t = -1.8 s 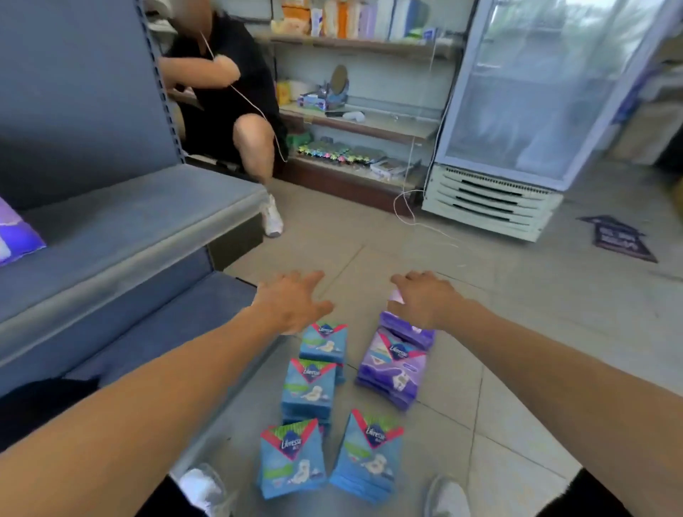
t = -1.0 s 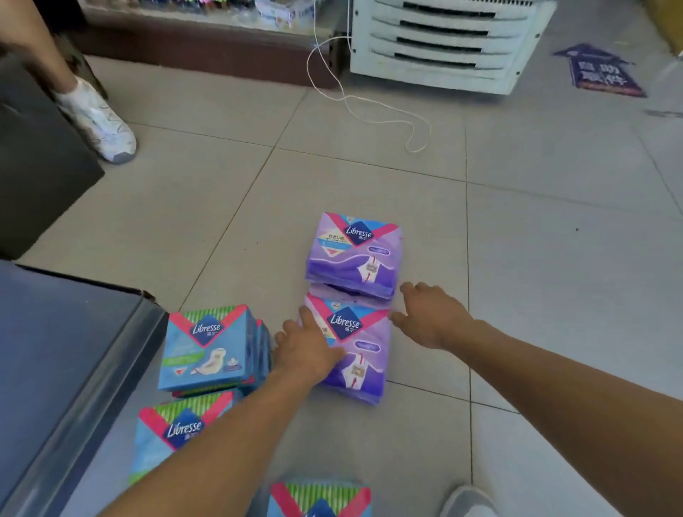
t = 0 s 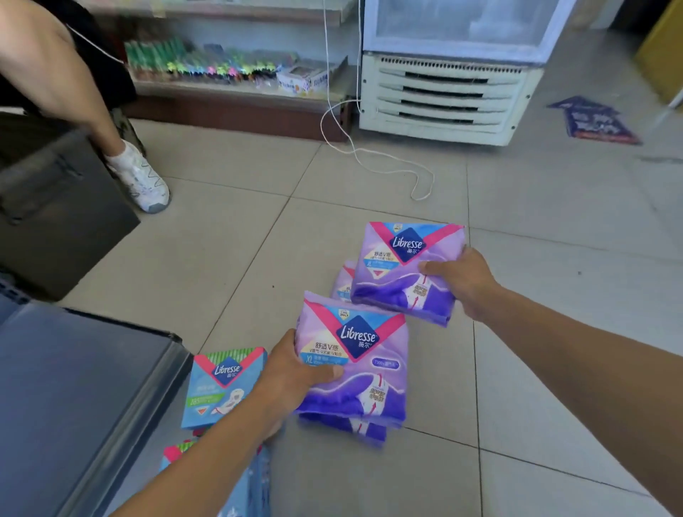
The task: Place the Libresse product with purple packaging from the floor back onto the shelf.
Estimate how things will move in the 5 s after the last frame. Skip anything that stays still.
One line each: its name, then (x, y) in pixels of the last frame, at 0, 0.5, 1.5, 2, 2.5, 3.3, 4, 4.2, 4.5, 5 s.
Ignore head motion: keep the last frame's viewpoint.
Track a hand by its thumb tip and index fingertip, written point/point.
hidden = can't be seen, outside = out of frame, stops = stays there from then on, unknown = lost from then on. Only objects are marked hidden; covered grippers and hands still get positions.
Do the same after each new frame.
purple Libresse pack: (353, 360) (166, 242) hidden hidden hidden hidden hidden hidden hidden hidden
purple Libresse pack: (409, 268) (483, 49) hidden hidden hidden hidden hidden hidden hidden hidden
left hand: (350, 377)/(323, 343) (36, 302)/(15, 194) unknown
right hand: (413, 262)/(430, 254) outside unknown

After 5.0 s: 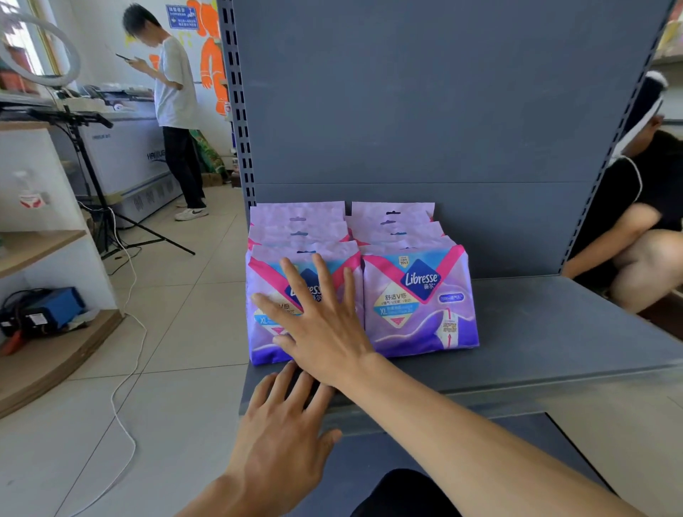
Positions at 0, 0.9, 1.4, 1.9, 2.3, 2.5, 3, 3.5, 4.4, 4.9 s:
left hand: (337, 443)/(333, 383) outside outside outside outside outside outside outside outside outside
right hand: (281, 334)/(265, 292) outside outside outside outside outside outside outside outside outside

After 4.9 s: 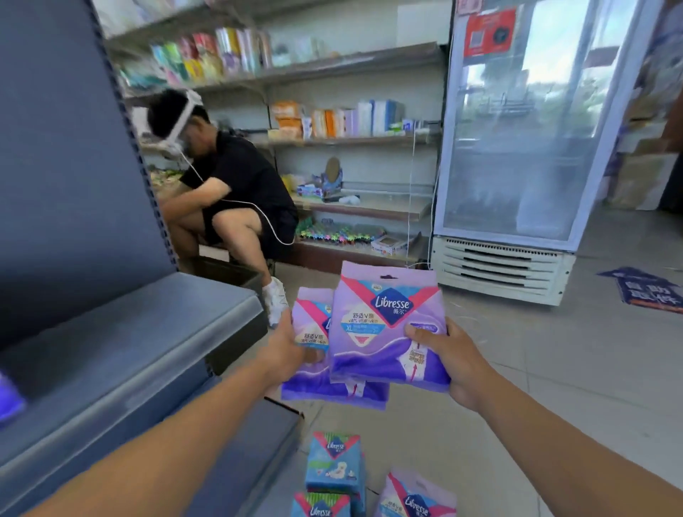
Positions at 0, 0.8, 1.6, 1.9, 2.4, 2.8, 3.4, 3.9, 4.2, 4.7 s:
purple Libresse pack: (388, 325) outside outside outside outside outside outside stops
purple Libresse pack: (326, 352) outside outside outside outside stops
left hand: (330, 353)/(311, 315) outside unknown
right hand: (400, 328)/(410, 318) outside outside outside outside outside outside outside outside (364, 467)/(375, 427)

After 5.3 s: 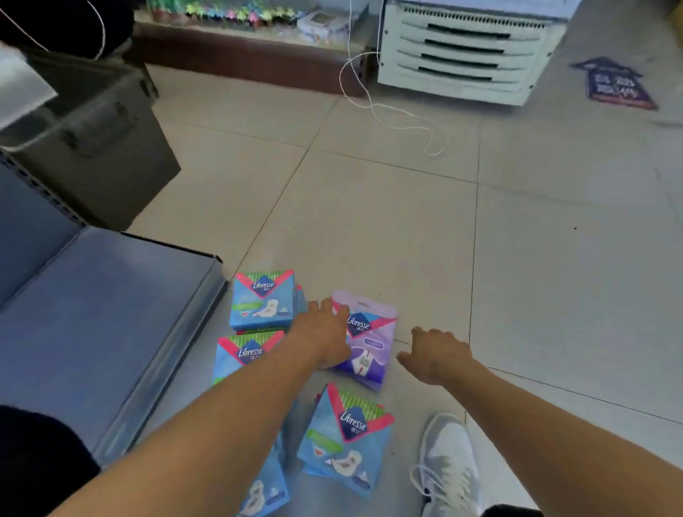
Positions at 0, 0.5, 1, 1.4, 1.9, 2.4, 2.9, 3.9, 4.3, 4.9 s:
purple Libresse pack: (361, 338) (360, 332) (370, 328) (359, 281) (6, 175) hidden hidden hidden hidden hidden
left hand: (351, 344)/(342, 304) (366, 347)/(352, 311) (372, 349)/(364, 302) (330, 292)/(319, 265) outside unknown
right hand: (398, 350)/(416, 335) (368, 347)/(390, 316) (375, 345)/(391, 303) (367, 309)/(407, 244) (34, 250)/outside unknown

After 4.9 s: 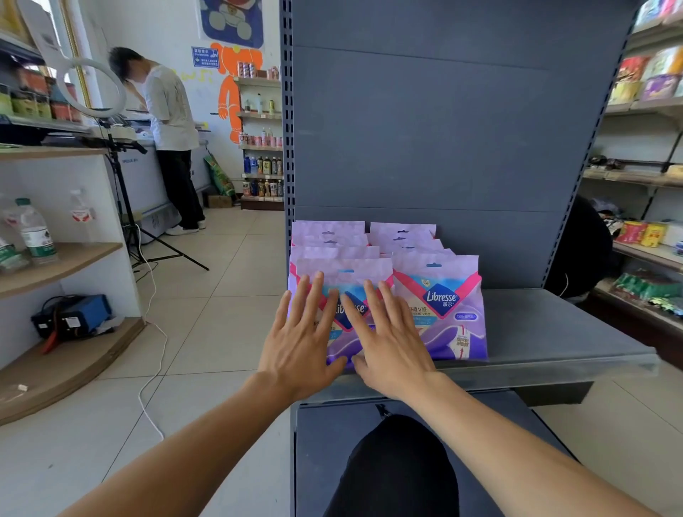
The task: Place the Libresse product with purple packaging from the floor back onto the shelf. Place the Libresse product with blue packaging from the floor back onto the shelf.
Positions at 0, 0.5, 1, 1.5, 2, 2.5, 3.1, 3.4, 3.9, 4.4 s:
left hand: (349, 353)/(331, 292) (351, 347)/(330, 289) (432, 356)/(432, 292) (677, 488)/(677, 436) outside outside outside outside outside outside
right hand: (351, 356)/(348, 293) (343, 348)/(345, 290) (446, 355)/(447, 297) outside outside outside outside outside outside outside

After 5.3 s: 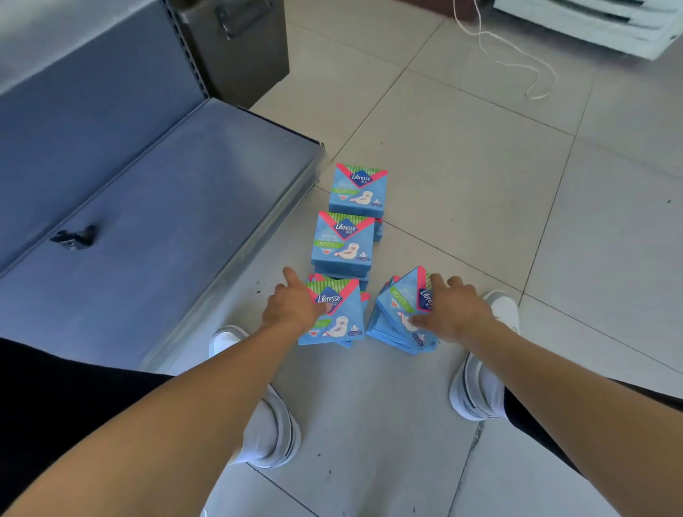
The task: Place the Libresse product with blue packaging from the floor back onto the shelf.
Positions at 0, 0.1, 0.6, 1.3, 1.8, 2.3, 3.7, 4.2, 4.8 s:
blue Libresse pack: (333, 310) (332, 308) (332, 308) (325, 273) (287, 261) (240, 250) outside outside outside
blue Libresse pack: (412, 306) (411, 304) (413, 306) (453, 303) (383, 259) (276, 251) outside outside outside
left hand: (331, 304)/(294, 278) (330, 302)/(300, 281) (321, 286)/(316, 285) (307, 238)/(303, 233) (285, 204)/(293, 193) (132, 15)/(249, 166) outside outside outside
right hand: (406, 318)/(432, 284) (402, 320)/(433, 275) (399, 322)/(430, 264) (457, 285)/(433, 250) (377, 222)/(364, 184) (224, 157)/(274, 95) outside outside outside

